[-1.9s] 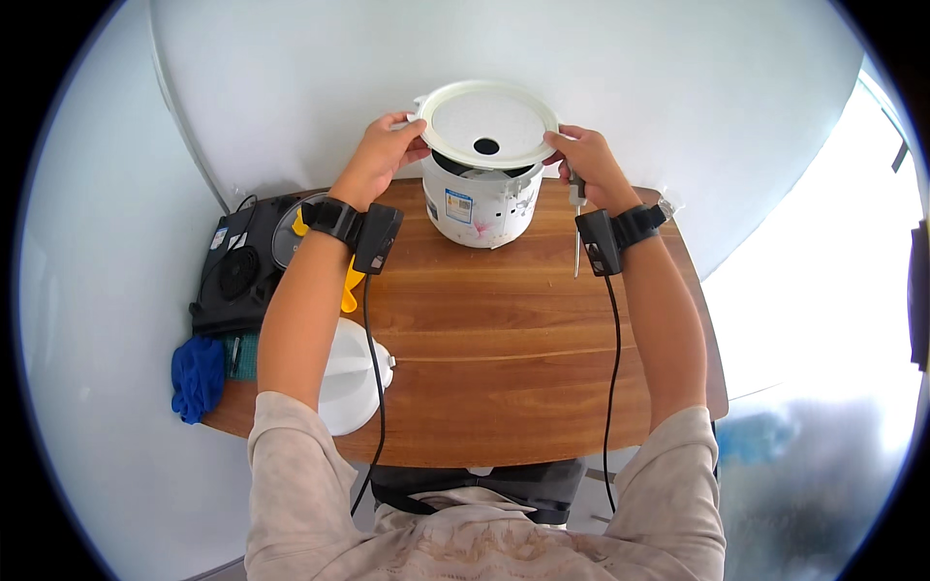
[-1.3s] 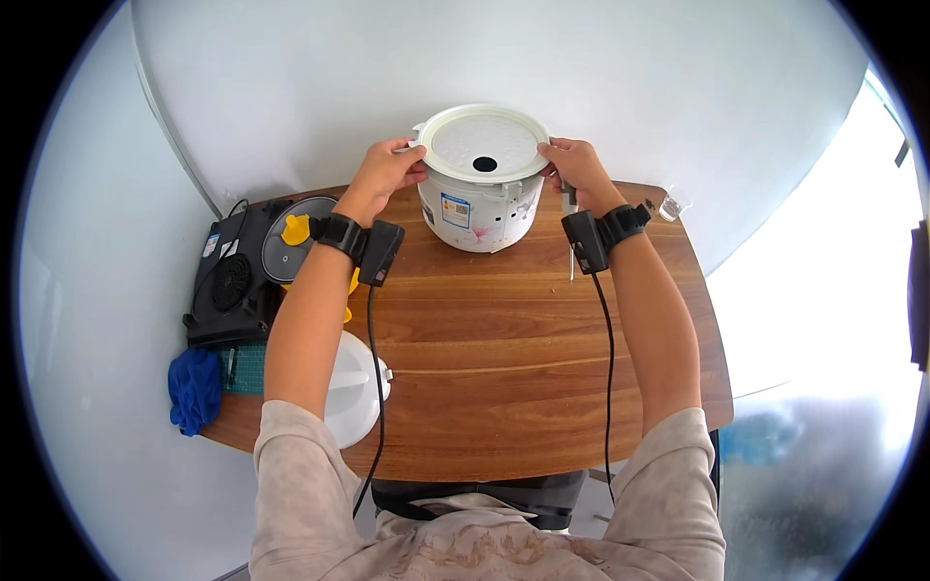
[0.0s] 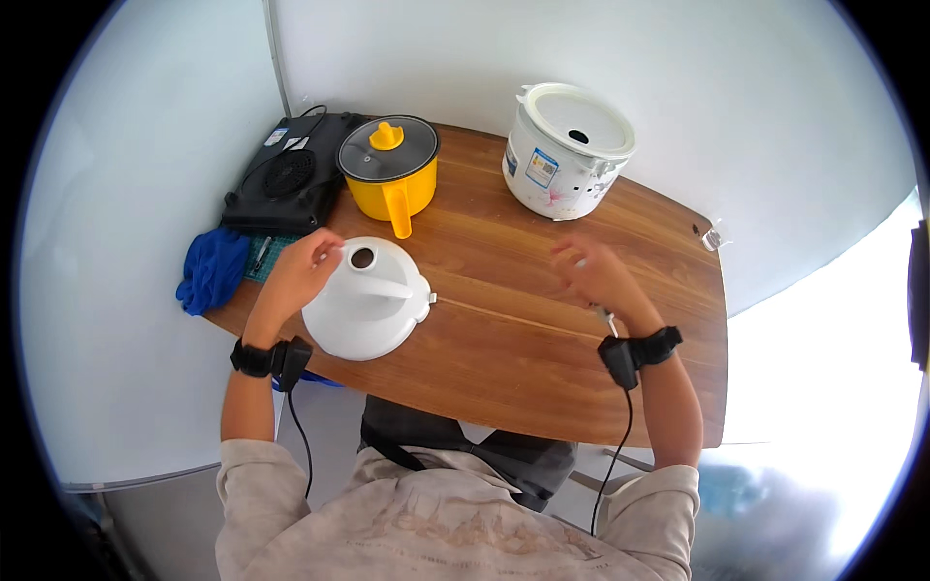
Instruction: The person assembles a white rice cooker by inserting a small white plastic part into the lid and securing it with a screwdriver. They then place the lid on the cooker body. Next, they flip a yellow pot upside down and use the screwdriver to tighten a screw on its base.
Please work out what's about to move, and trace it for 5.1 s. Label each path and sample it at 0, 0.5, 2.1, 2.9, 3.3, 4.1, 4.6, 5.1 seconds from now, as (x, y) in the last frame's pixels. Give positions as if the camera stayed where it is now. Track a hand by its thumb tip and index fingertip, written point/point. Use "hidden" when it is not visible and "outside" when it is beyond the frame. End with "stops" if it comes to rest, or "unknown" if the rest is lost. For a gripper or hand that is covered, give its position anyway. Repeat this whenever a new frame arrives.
white rice cooker lid with handle: (365, 298) (369, 297) (483, 331) (497, 341) (501, 344) (495, 382) (492, 393) (478, 363)
gray-handled screwdriver: (600, 309) (547, 357) (596, 397) (591, 392) (596, 399) (598, 384) (587, 373) (583, 380)
left hand: (339, 256)/(338, 245) (350, 294)/(354, 269) (461, 327)/(470, 297) (485, 357)/(480, 324) (471, 348)/(469, 322) (488, 393)/(508, 346) (473, 419)/(496, 369) (428, 404)/(451, 350)
right hand: (554, 263)/(553, 254) (498, 338)/(494, 317) (577, 340)/(571, 322) (583, 319)/(567, 313) (587, 332)/(571, 331) (546, 361)/(567, 337) (552, 354)/(563, 321) (549, 370)/(555, 350)

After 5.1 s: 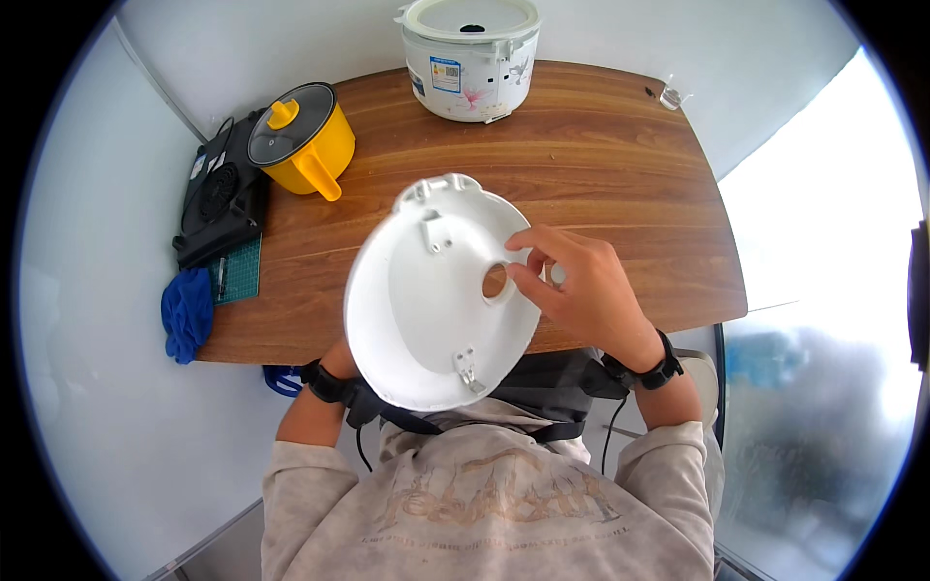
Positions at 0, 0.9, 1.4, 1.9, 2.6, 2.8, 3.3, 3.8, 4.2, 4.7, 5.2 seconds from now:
white rice cooker lid with handle: (442, 295) (425, 269) (422, 267) (433, 257) (479, 227) (488, 195) (490, 88) outside (471, 2) stops
gray-handled screwdriver: (557, 275) (557, 336) (551, 339) (600, 265) (596, 292) (615, 273) (636, 177) (601, 71) (588, 76) (585, 82) (614, 138)
left hand: (410, 356)/(416, 292) (398, 345)/(395, 286) (394, 338)/(391, 279) (425, 286)/(426, 234) (446, 252)/(435, 212) (419, 228)/(397, 178) (379, 124)/(374, 100) outside outside/(392, 3) (398, 11)/(395, 11) (298, 90)/(293, 83)
right hand: (513, 275)/(512, 251) (490, 359)/(492, 353) (487, 359)/(486, 353) (542, 248)/(542, 232) (552, 215)/(537, 190) (593, 176)/(565, 146) (620, 72)/(593, 63) outside/(552, 3) (541, 4)/(541, 19) (541, 17)/(547, 27) (573, 73)/(579, 65)

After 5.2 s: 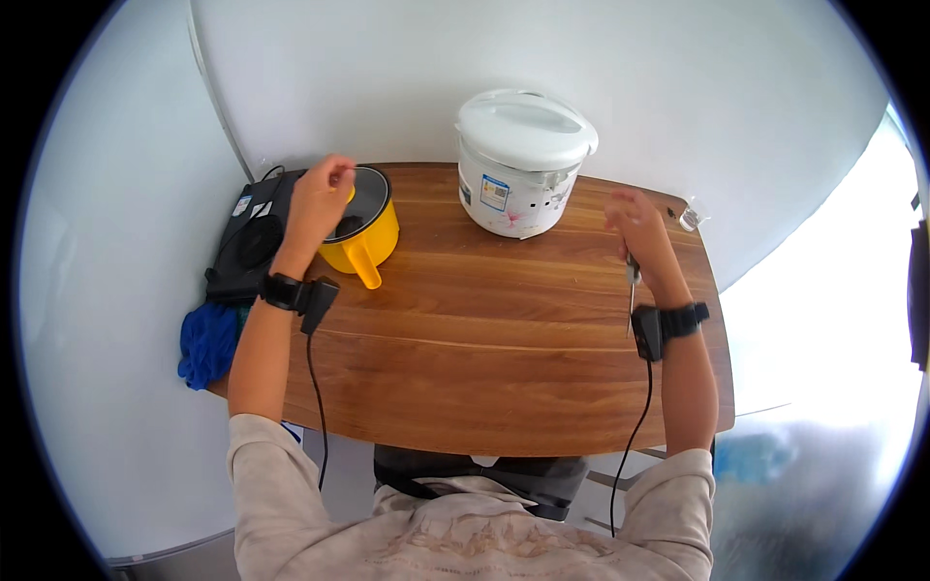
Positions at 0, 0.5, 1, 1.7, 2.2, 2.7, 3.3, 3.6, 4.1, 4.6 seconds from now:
gray-handled screwdriver: (632, 273) (624, 383) (623, 406) (585, 390) (629, 369) (641, 335) (639, 323) stops
glass lid with yellow knob: (350, 200) (347, 200) (343, 191) (511, 317) (594, 297) (611, 273) (597, 270) (592, 271) stops
left hand: (357, 173)/(352, 163) (347, 189)/(332, 182) (347, 174)/(326, 169) (507, 324)/(492, 281) (487, 333)/(491, 310) (436, 329)/(439, 317) (388, 304)/(391, 298) (379, 303)/(384, 297) (361, 290)/(365, 286) (356, 263)/(355, 263)
right hand: (607, 209)/(613, 198) (599, 342)/(601, 311) (594, 382)/(597, 351) (561, 320)/(553, 310) (629, 311)/(626, 308) (638, 284)/(637, 283) (621, 285)/(624, 295) stops

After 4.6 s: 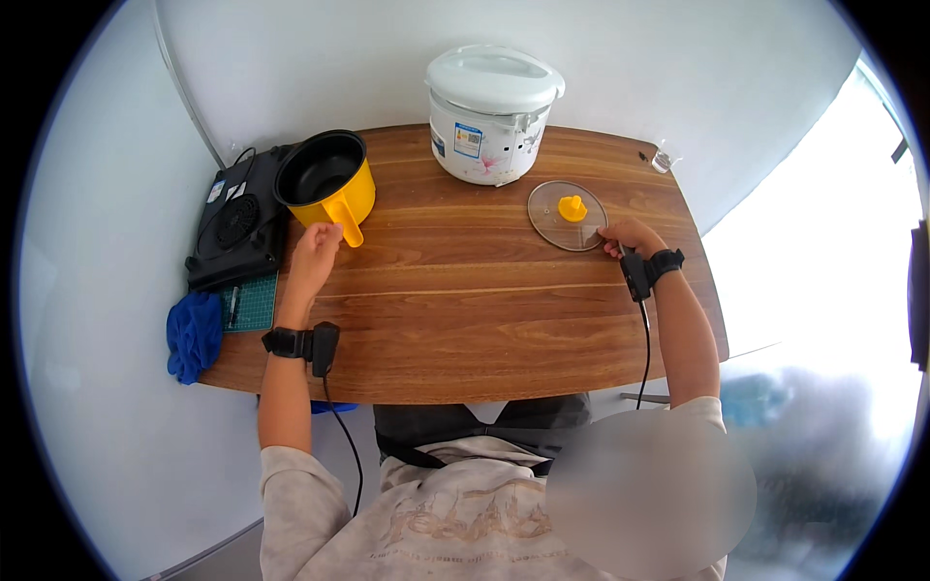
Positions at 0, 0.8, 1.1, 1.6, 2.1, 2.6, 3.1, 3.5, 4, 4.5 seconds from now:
gray-handled screwdriver: (623, 256) (705, 516) (679, 529) (660, 527) (583, 322) (570, 303) (591, 298) (588, 296) (619, 220) (516, 232)
yellow electric pot: (327, 183) (334, 181) (340, 189) (423, 228) (449, 258) (469, 271) (486, 283) (479, 291) stops
left hand: (336, 225)/(334, 228) (322, 199)/(338, 200) (310, 207)/(326, 204) (325, 230)/(342, 251) (348, 265)/(360, 276) (383, 278)/(400, 279) (416, 333)/(421, 312) (420, 352)/(425, 328) (398, 279)/(404, 264) (462, 283)/(470, 266)
right hand: (596, 228)/(603, 241) (664, 568)/(679, 563) outside (647, 580)/outside (547, 327)/(552, 265) (528, 303)/(537, 280) (528, 262)/(543, 275) (516, 256)/(532, 273) (585, 163)/(587, 150) (489, 179)/(494, 170)

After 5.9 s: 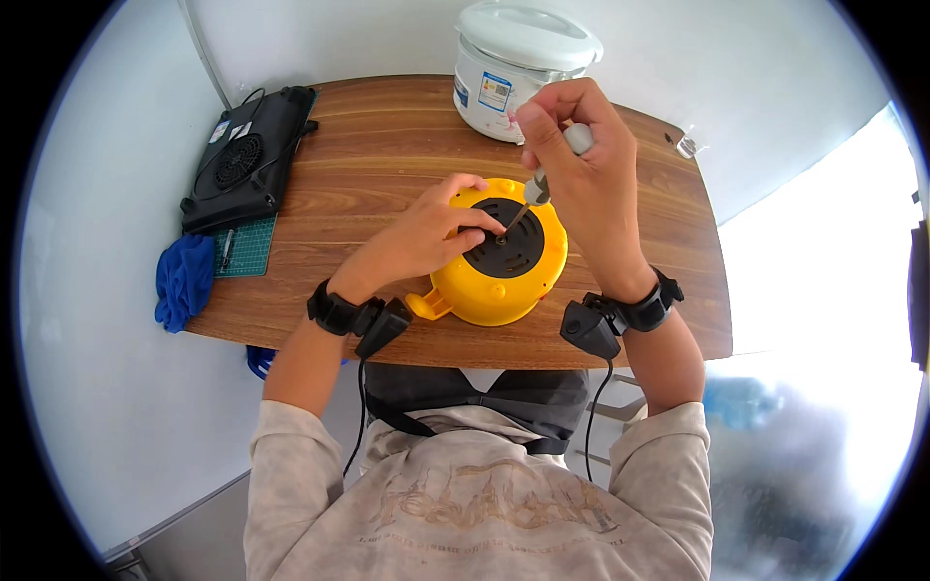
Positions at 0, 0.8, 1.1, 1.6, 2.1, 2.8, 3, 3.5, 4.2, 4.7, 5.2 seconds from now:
left hand: (480, 239)/(496, 233) (496, 244)/(500, 234) (498, 236)/(506, 225) (492, 232)/(509, 226) (495, 235)/(512, 230) (495, 236)/(511, 235) (496, 236)/(512, 236) (495, 237)/(510, 235) stops
right hand: (523, 111)/(529, 111) (494, 148)/(533, 143) (505, 149)/(542, 142) (513, 175)/(541, 146) (531, 165)/(557, 142) (537, 159)/(565, 145) (539, 160)/(572, 143) (512, 190)/(527, 143) (528, 176)/(548, 135) (536, 164)/(561, 136) (534, 175)/(557, 134)

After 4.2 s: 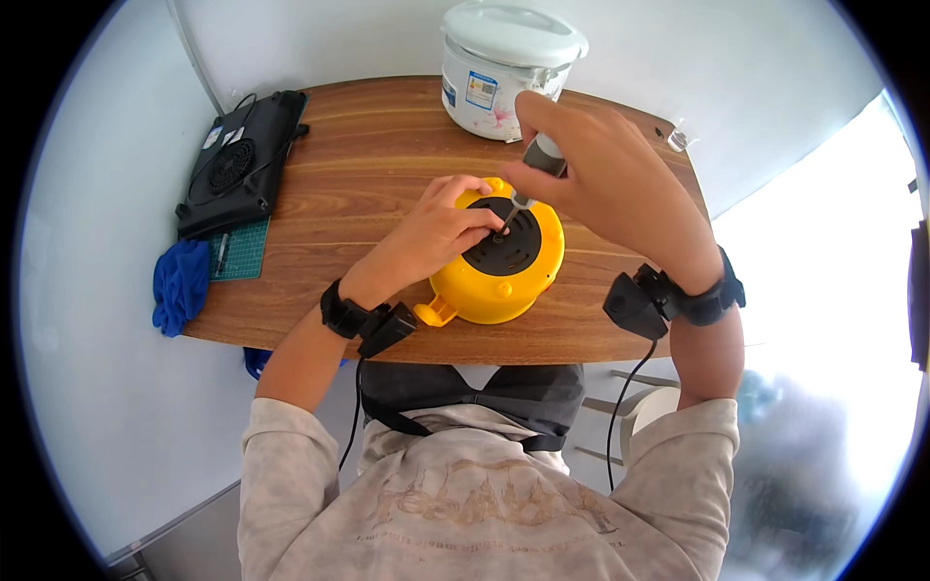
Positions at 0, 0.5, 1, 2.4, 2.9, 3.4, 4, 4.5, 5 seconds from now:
left hand: (484, 237)/(497, 233) (483, 237)/(495, 235) (481, 240)/(492, 235) (494, 255)/(495, 236) stops
right hand: (508, 170)/(527, 129) (517, 159)/(540, 130) (516, 169)/(537, 128) (517, 166)/(540, 121) (512, 168)/(534, 117) (497, 176)/(532, 126) (526, 159)/(538, 112) (530, 159)/(549, 110) (522, 172)/(533, 118)

